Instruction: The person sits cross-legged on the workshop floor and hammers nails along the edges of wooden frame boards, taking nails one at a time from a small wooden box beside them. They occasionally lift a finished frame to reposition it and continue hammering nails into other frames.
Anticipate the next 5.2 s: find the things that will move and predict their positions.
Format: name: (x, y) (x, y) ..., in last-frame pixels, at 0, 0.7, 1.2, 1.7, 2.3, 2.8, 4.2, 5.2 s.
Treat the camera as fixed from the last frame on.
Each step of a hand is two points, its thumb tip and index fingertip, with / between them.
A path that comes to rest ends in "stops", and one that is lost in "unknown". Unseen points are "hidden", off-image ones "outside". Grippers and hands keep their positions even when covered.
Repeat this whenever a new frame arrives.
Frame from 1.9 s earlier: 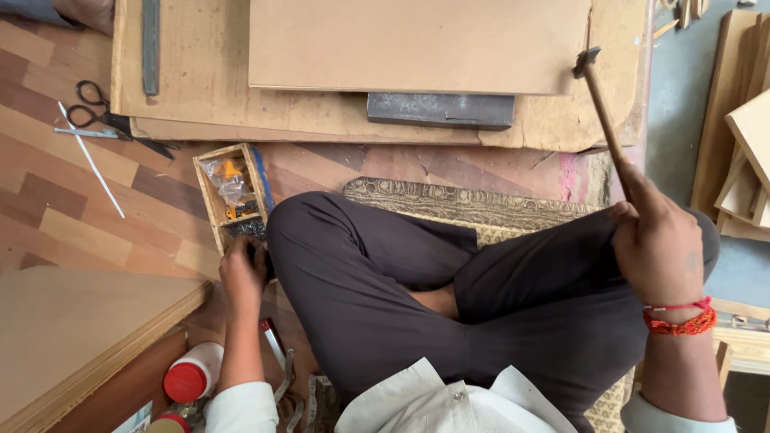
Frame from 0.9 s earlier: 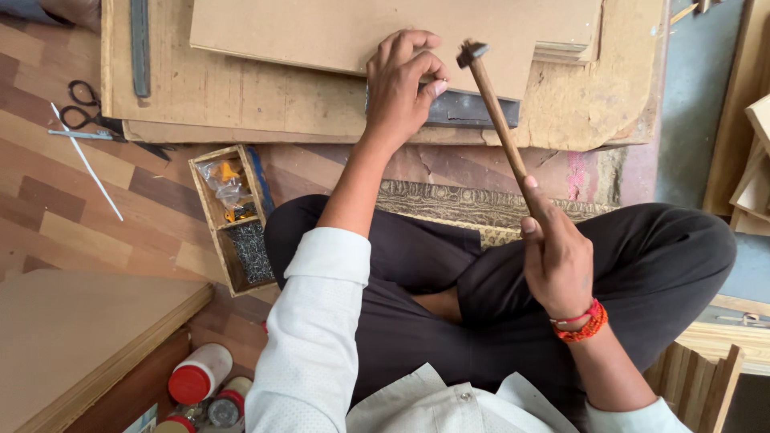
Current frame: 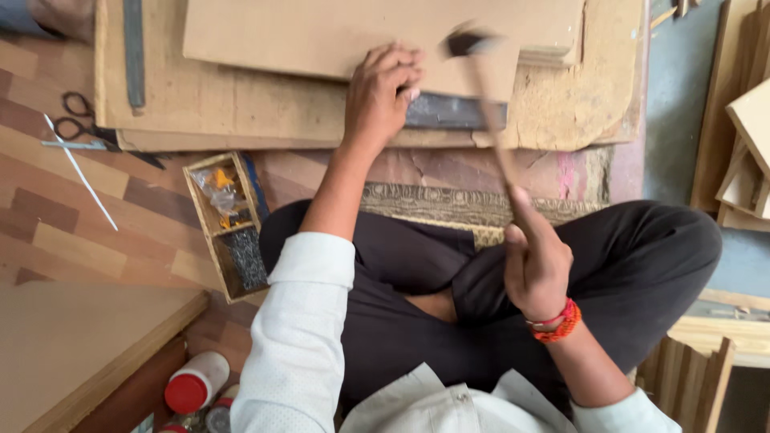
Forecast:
wooden-handled hammer: (497, 138) (556, 150) (570, 148) (517, 165) (507, 155) (500, 165) (436, 147) (442, 150)
wooden frame with MDF backing: (355, 38) outside (369, 32) (439, 25) (439, 25) (439, 25) (471, 37) (473, 30)
left hand: (414, 90)/(418, 77) (341, 55)/(336, 68) (279, 68)/(251, 59) (290, 48)/(269, 16) (263, 253)/(261, 247) (247, 206)/(230, 194) (380, 100)/(375, 96) (357, 100)/(362, 73)
right hand: (512, 218)/(523, 183) (548, 222)/(561, 181) (552, 225)/(570, 183) (517, 241)/(533, 198) (513, 233)/(524, 192) (511, 236)/(518, 198) (469, 213)/(460, 176) (472, 215)/(465, 175)

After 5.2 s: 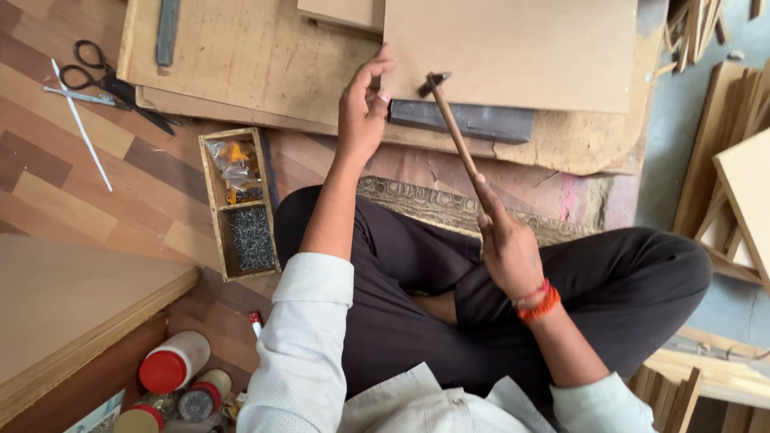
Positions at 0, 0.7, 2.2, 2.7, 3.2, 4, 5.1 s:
wooden-handled hammer: (463, 154) (547, 168) (501, 164) (501, 165) (500, 164) (500, 165) (572, 155)
wooden frame with MDF backing: (511, 46) (494, 58) (494, 58) (494, 58) (494, 58) (494, 58) (488, 69)
left hand: (383, 96)/(395, 70) (263, 236)/(262, 222) (434, 85)/(439, 74) (429, 90)/(435, 85) (424, 90)/(435, 87) (454, 97)/(453, 87) (437, 94)/(448, 72)
right hand: (483, 221)/(483, 181) (537, 236)/(557, 199) (514, 234)/(520, 197) (513, 234)/(520, 197) (512, 234)/(520, 197) (511, 235)/(518, 197) (543, 229)/(566, 198)

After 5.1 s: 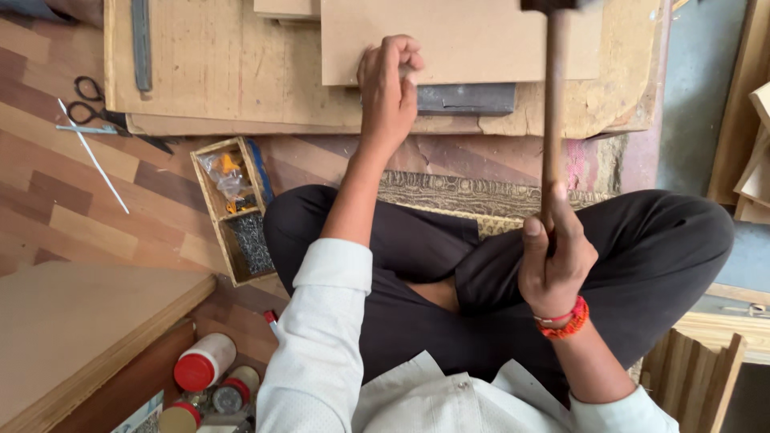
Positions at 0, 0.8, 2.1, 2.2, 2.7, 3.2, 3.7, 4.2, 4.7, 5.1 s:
wooden-handled hammer: (555, 120) (483, 141) (492, 138) (493, 138) (491, 140) (522, 127) (472, 135) (478, 139) (564, 93) (532, 104)
wooden frame with MDF backing: (460, 36) (458, 19) (392, 32) (392, 32) (393, 30) (389, 38) (391, 24) (392, 20) (390, 7) (360, 16)
left hand: (412, 72)/(417, 48) (411, 68)/(415, 28) (254, 241)/(252, 238) (243, 222)/(245, 214) (430, 78)/(424, 74) (431, 85)/(424, 80) (404, 75)/(420, 61) (406, 70)/(425, 54) (252, 215)/(249, 214) (267, 240)/(266, 233)
right hand: (532, 204)/(552, 168) (511, 215)/(509, 175) (517, 217)/(518, 176) (515, 216)/(518, 177) (514, 216)/(517, 178) (529, 211)/(544, 179) (501, 217)/(502, 185) (505, 214)/(504, 180) (571, 165)/(579, 121) (546, 178)/(551, 135)

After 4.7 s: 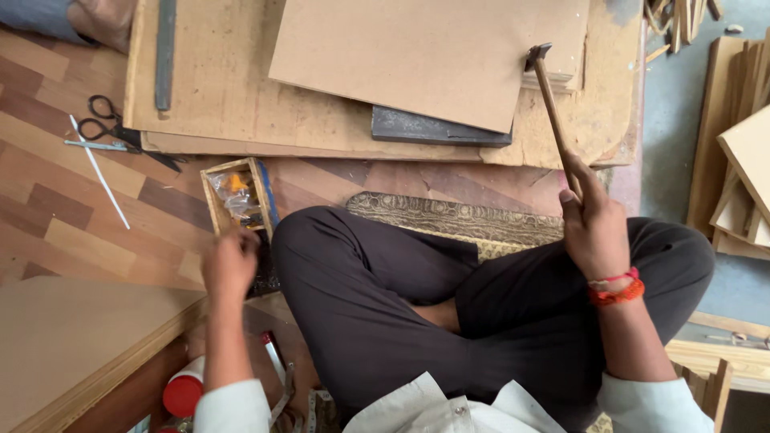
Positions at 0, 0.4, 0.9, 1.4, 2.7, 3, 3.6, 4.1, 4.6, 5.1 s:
wooden-handled hammer: (558, 130) (530, 138) (500, 187) (500, 169) (512, 164) (546, 187) (536, 185) (470, 282) (455, 305) (455, 305)
wooden frame with MDF backing: (403, 48) (377, 54) (370, 54) (370, 54) (367, 61) (364, 63) (363, 64) (375, 21) (365, 31) (647, 161)
left hand: (255, 235)/(251, 234) (268, 261)/(267, 254) (264, 263)/(262, 259) (250, 239)/(246, 237) (425, 107)/(438, 92) (425, 109)/(443, 86) (426, 110)/(440, 86) (352, 87)/(299, 79) (378, 158)/(358, 133) (682, 405)/(727, 331)
right hand: (566, 195)/(572, 155) (544, 206)/(548, 167) (526, 255)/(526, 218) (521, 238)/(523, 200) (529, 240)/(536, 213) (551, 233)/(559, 215) (544, 243)/(556, 219) (485, 330)/(476, 291) (488, 288)/(544, 226) (663, 360)/(651, 316)

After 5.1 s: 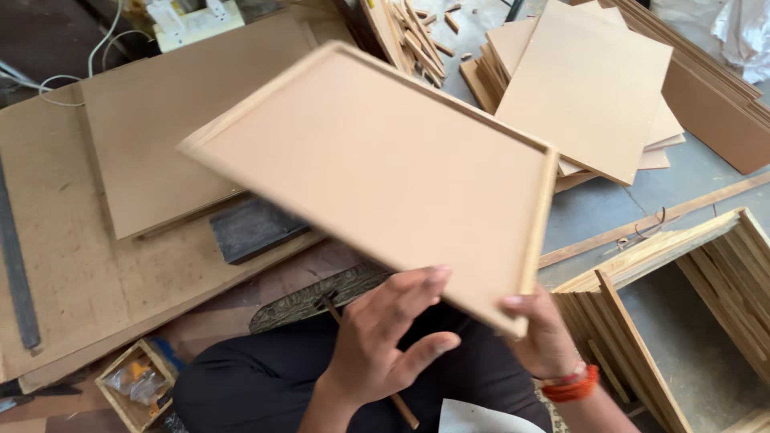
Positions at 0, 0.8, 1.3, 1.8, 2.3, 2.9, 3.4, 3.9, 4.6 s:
wooden frame with MDF backing: (385, 180) (566, 95) stops
open rectangular wooden frame: (644, 355) (644, 355) (664, 379) (553, 206) (216, 143) (261, 219) (253, 218) (227, 226) (245, 209)
left hand: (452, 337)/(444, 268) (391, 319)/(381, 279) (359, 331)/(348, 296) (308, 284)/(300, 260) (105, 310)/(125, 270) (62, 358)/(76, 333) (52, 350)/(48, 320) outside (165, 351)/(155, 331)
right hand: (511, 302)/(496, 274) (616, 194)/(632, 183) (604, 298)/(612, 288) (480, 312)/(464, 295) (595, 110)/(556, 67) (540, 115)/(527, 108) (533, 129)/(519, 123) (518, 136)/(511, 144) (452, 183)/(439, 184)

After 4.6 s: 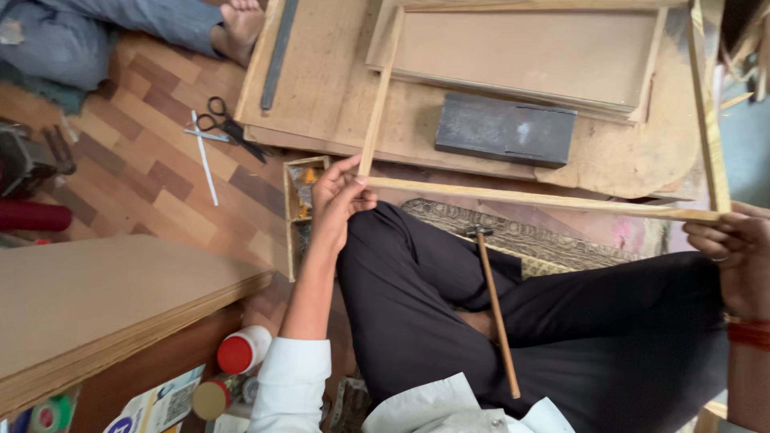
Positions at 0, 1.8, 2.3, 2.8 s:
open rectangular wooden frame: (541, 102) (670, 170) (578, 146) (536, 135)
right hand: (734, 220)/(711, 210) (705, 307)/(717, 258) unknown

